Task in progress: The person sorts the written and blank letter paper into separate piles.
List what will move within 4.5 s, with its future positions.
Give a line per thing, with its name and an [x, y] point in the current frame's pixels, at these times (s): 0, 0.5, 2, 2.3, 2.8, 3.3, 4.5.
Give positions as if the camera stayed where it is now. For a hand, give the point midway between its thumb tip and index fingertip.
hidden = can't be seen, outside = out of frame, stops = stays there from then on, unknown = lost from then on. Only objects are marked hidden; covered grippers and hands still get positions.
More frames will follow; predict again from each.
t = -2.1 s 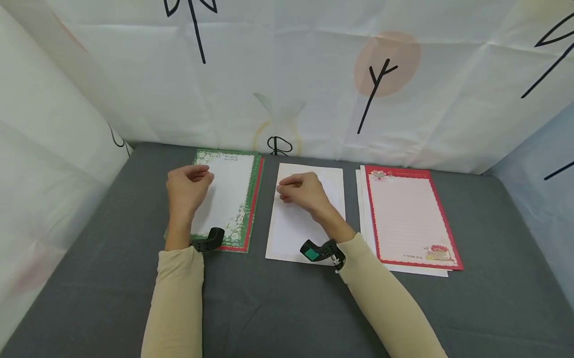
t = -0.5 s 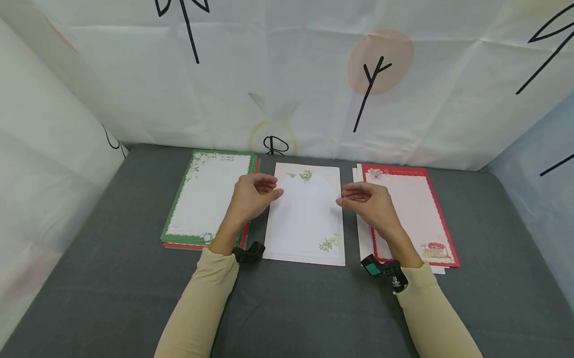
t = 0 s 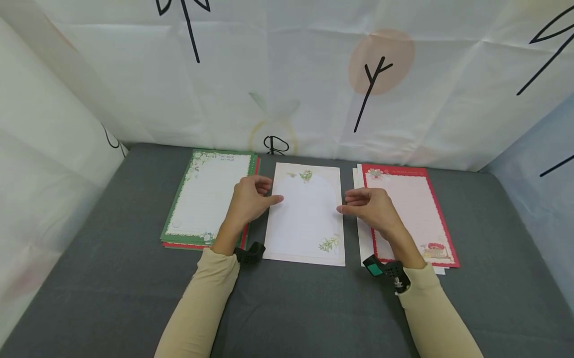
white letter paper with green floral print: [306, 214] [306, 214] [307, 208] [309, 202] [311, 196] [315, 187] [388, 184]
left hand: [275, 191] [275, 195] [275, 193] [273, 191] [273, 191] [275, 184] [347, 180]
right hand: [342, 203] [340, 207] [339, 204] [343, 204] [345, 201] [351, 192] [428, 184]

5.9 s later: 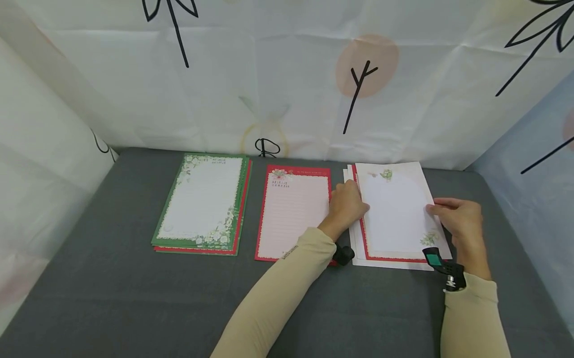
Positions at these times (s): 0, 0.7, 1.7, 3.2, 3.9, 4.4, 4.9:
left hand: [362, 202] [357, 197] [273, 183] [266, 199] stops
right hand: [434, 203] [429, 197] [353, 198] [328, 207] stops

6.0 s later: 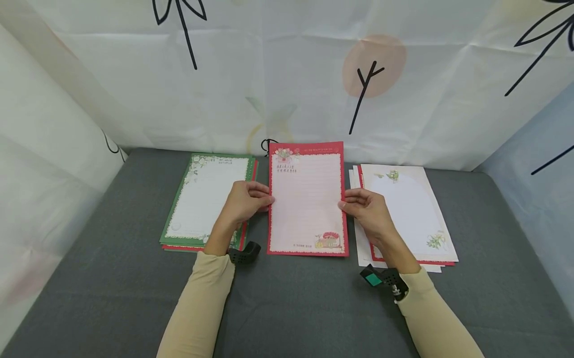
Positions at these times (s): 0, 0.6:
left hand: [270, 196] [259, 183]

